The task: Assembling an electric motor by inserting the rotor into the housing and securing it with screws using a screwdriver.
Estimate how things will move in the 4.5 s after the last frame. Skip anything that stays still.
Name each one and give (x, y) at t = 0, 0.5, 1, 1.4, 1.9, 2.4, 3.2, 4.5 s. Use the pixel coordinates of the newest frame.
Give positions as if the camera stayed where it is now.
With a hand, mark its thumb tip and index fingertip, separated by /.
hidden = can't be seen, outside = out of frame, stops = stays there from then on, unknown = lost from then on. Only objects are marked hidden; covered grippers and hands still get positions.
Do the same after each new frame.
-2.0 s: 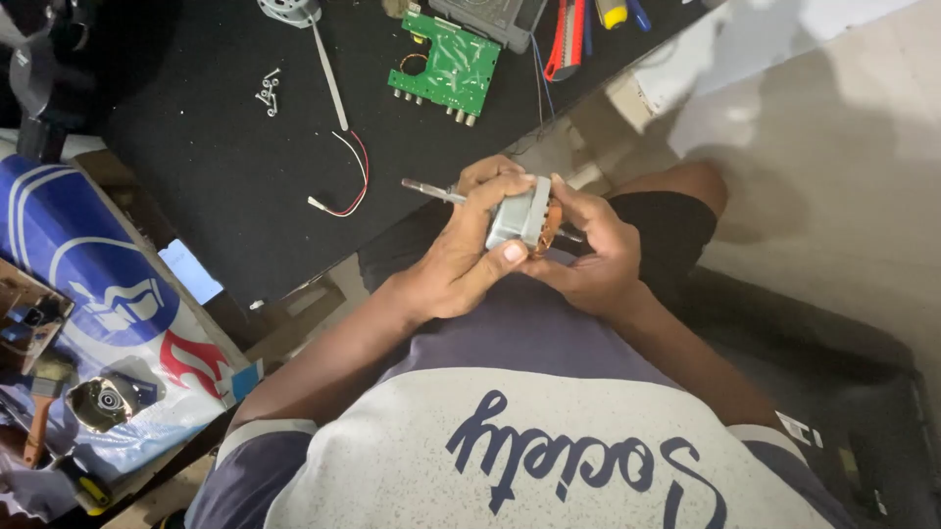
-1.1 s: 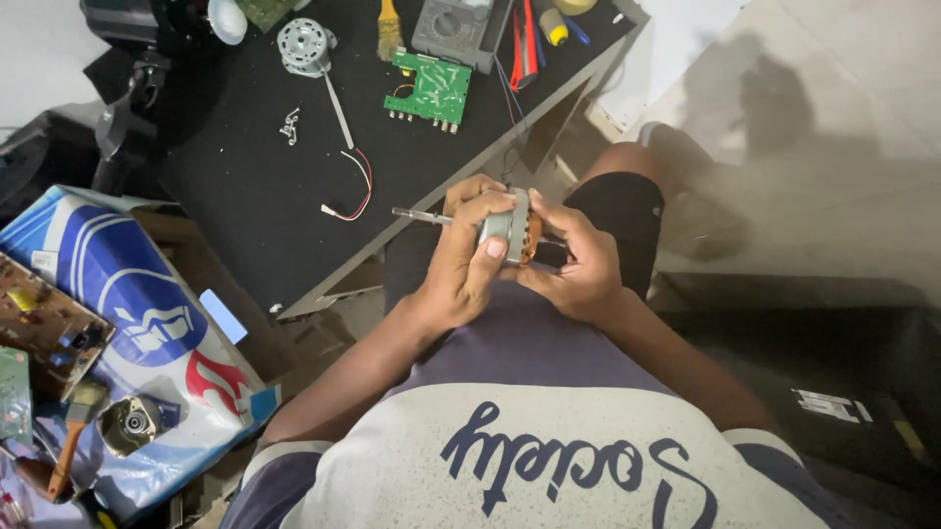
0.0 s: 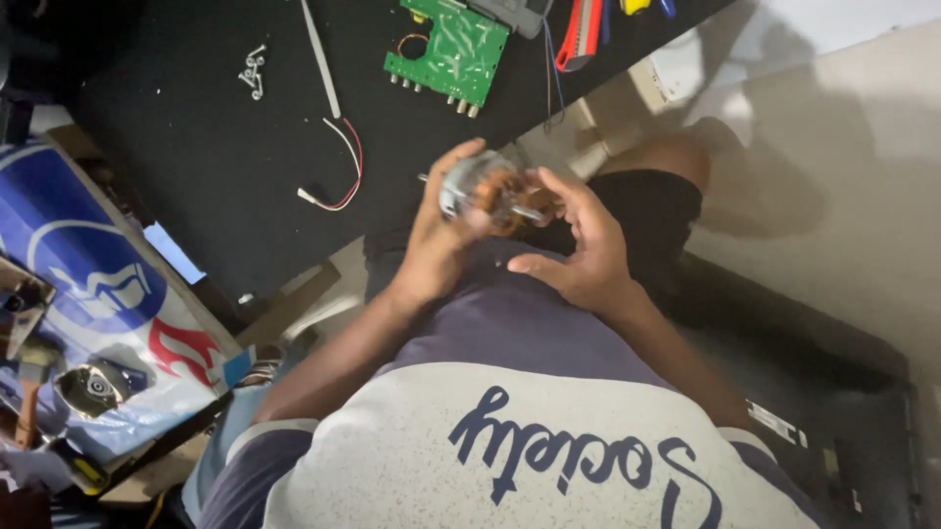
motor body with copper windings and shaft: (485, 194) (449, 175) (479, 183) (454, 186) (453, 185) (445, 186) (441, 174) (465, 182)
left hand: (483, 217)/(471, 143) (418, 182)/(454, 121) (459, 203)/(472, 128) (453, 224)/(459, 132) (452, 214)/(454, 133) (431, 206)/(446, 124) (427, 191)/(441, 121) (487, 212)/(459, 130)
right hand: (505, 265)/(543, 169) (534, 220)/(545, 173) (527, 229)/(538, 183) (522, 229)/(533, 185) (522, 231)/(530, 197) (520, 232)/(530, 199) (519, 223)/(526, 188) (513, 224)/(503, 217)

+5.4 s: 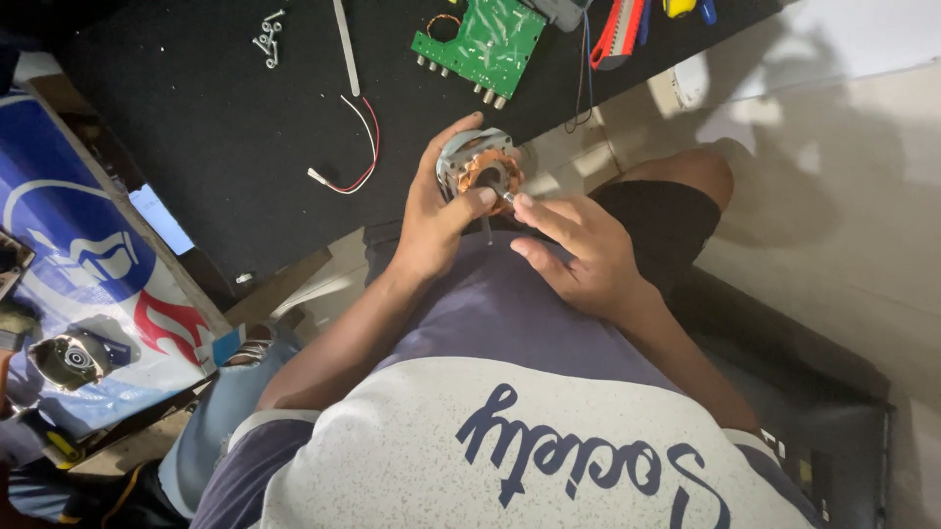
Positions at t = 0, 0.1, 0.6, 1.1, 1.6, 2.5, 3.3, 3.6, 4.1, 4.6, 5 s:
motor body with copper windings and shaft: (481, 170) (479, 171) (484, 176) (483, 175) (473, 174) (461, 172) (421, 173) (389, 188) (365, 203) (383, 195) (422, 190)
silver motor end cover: hidden hidden hidden hidden hidden hidden outside outside outside outside (603, 6)
left hand: (492, 194)/(473, 115) (490, 197)/(471, 115) (493, 200)/(478, 117) (494, 204)/(481, 126) (488, 202)/(471, 120) (462, 188)/(468, 123) (415, 195)/(420, 123) (385, 200)/(412, 147) (355, 209)/(374, 152) (384, 207)/(384, 148) (420, 204)/(420, 148)
right hand: (517, 241)/(515, 197) (517, 242)/(514, 202) (518, 247)/(514, 205) (514, 248)/(514, 201) (517, 249)/(518, 197) (514, 247)/(527, 185) (466, 130)/(452, 75) outside outside outside (693, 10)/outside

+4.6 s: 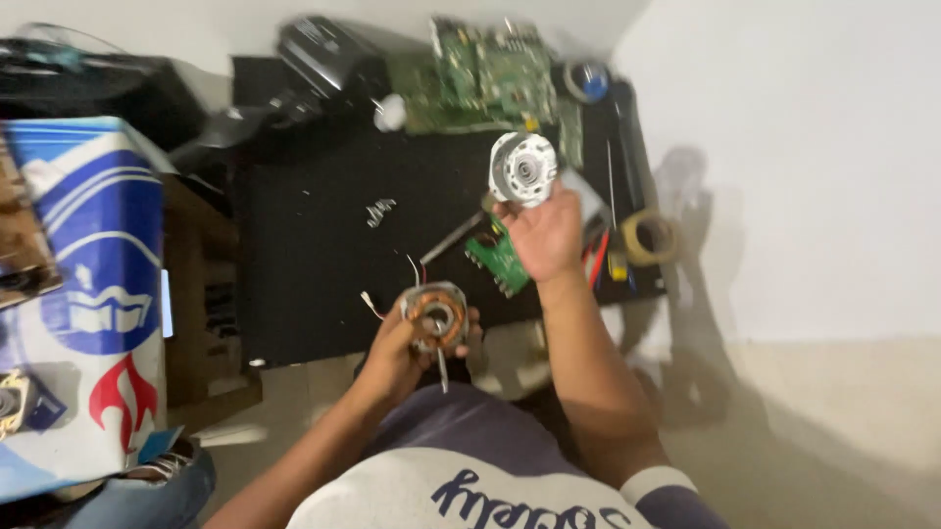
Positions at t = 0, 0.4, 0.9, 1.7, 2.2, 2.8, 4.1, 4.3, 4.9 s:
motor body with copper windings and shaft: (435, 316) (463, 321) (483, 322) (498, 328) (505, 331) (509, 334) (507, 329) (509, 276) (433, 173)
silver motor end cover: (523, 169) (600, 251) (562, 341) (542, 347) (547, 358) (545, 364) (539, 363) (537, 297) (451, 181)
left hand: (439, 321)/(444, 289) (464, 327)/(464, 297) (496, 343)/(478, 287) (501, 334)/(496, 299) (503, 343)/(494, 296) (517, 351)/(504, 306) (507, 350)/(505, 301) (505, 280)/(515, 247) (416, 185)/(440, 142)
right hand: (563, 180)/(536, 166) (639, 266)/(596, 237) (556, 377)/(579, 319) (528, 381)/(564, 324) (564, 368)/(548, 344) (569, 360)/(541, 373) (550, 356)/(551, 381) (561, 331)/(579, 352) (472, 271)/(499, 232)

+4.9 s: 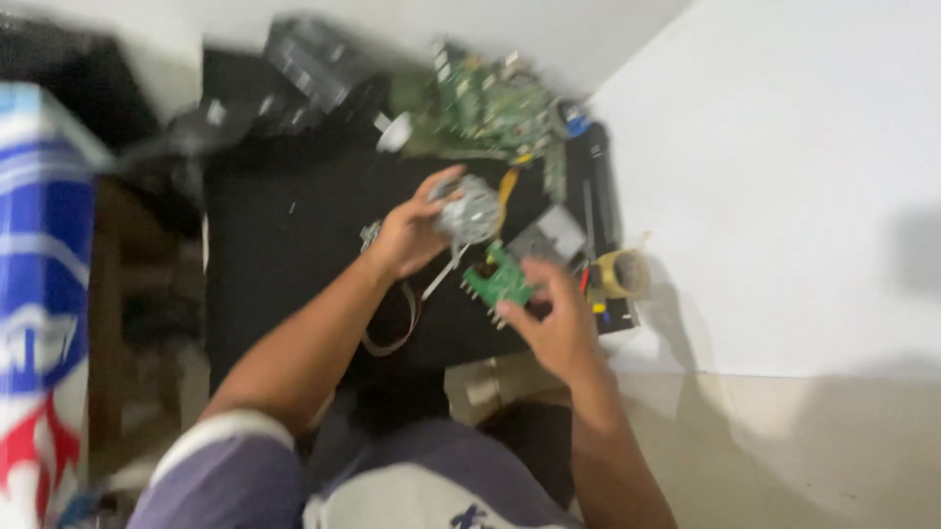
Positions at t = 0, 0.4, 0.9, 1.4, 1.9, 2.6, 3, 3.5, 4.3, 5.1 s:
motor body with copper windings and shaft: (453, 201) (462, 210) (467, 219) (467, 219) (463, 220) (469, 222) stops
silver motor end cover: (473, 212) (484, 230) (487, 231) (483, 234) (481, 233) (488, 242) stops
left hand: (438, 213)/(459, 170) (459, 229)/(471, 183) (458, 233)/(478, 188) (455, 236)/(477, 192) (456, 244)/(477, 194) (460, 245)/(480, 196) (463, 248)/(484, 200) stops
right hand: (499, 307)/(527, 269) (474, 251)/(469, 211) (467, 278)/(505, 202) (469, 261)/(485, 210) (468, 277)/(538, 208) (508, 248)/(551, 212) (464, 276)/(529, 214) (475, 265)/(484, 235) (485, 275)/(544, 225) (473, 271)/(510, 225)

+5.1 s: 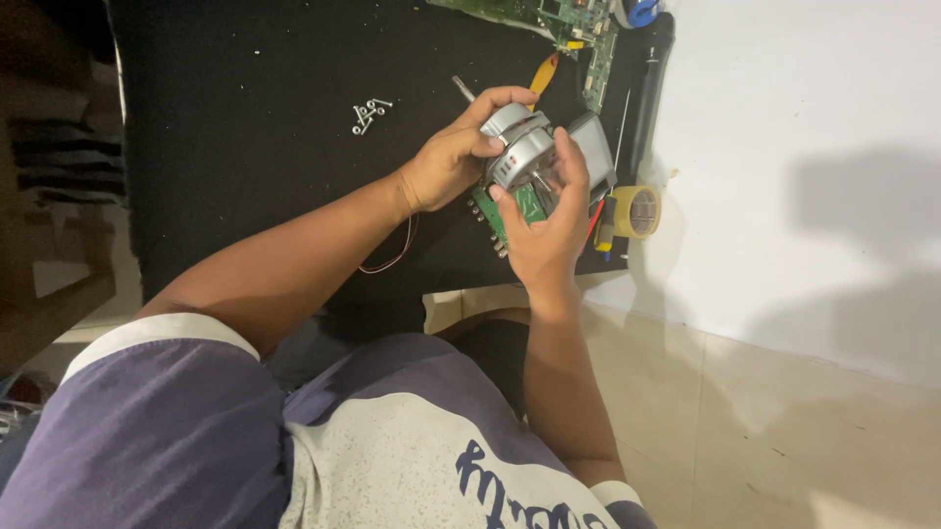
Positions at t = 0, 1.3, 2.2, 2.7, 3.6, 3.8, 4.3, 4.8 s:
silver motor end cover: (525, 156) (528, 168) (529, 166) (528, 162) (524, 158) (523, 159) (521, 145) (511, 136)
left hand: (498, 150)/(532, 100) (501, 167)/(540, 114) (500, 167)/(543, 114) (512, 133)/(539, 113) (514, 124)/(533, 116) (513, 124)/(532, 115) (494, 104)/(516, 93) (467, 79)/(519, 85)
right hand: (498, 186)/(563, 138) (500, 200)/(564, 160) (500, 198)/(565, 154) (501, 193)/(565, 149) (496, 192)/(557, 147) (496, 193)/(558, 146) (484, 194)/(574, 135) (488, 154)/(530, 109)

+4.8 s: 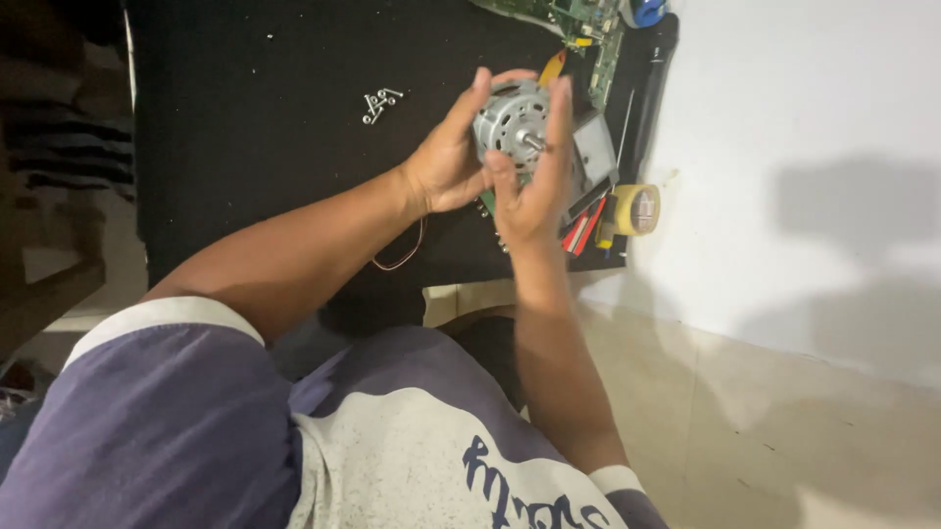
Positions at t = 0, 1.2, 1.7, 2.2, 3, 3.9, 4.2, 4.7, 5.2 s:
motor body with copper windings and shaft: (509, 112) (435, 13) (437, 8) (462, 19) (531, 84) (563, 142) (547, 134) (495, 103) (503, 198)
silver motor end cover: (522, 132) (419, 24) (428, 17) (456, 28) (536, 114) (563, 166) (549, 156) (512, 124) (520, 209)
left hand: (480, 74)/(531, 82) outside outside (422, 4)/outside (521, 149)/(540, 63) (540, 198)/(578, 135) (534, 197)/(555, 120) (497, 150)/(494, 74) (513, 225)/(513, 182)
right hand: (498, 150)/(542, 106) (406, 112)/(422, 79) (432, 117)/(439, 111) (422, 127)/(438, 119) (585, 165)/(583, 164) (576, 176)/(577, 179) (575, 178)/(586, 172) (516, 302)/(513, 295) (447, 259)/(445, 251)

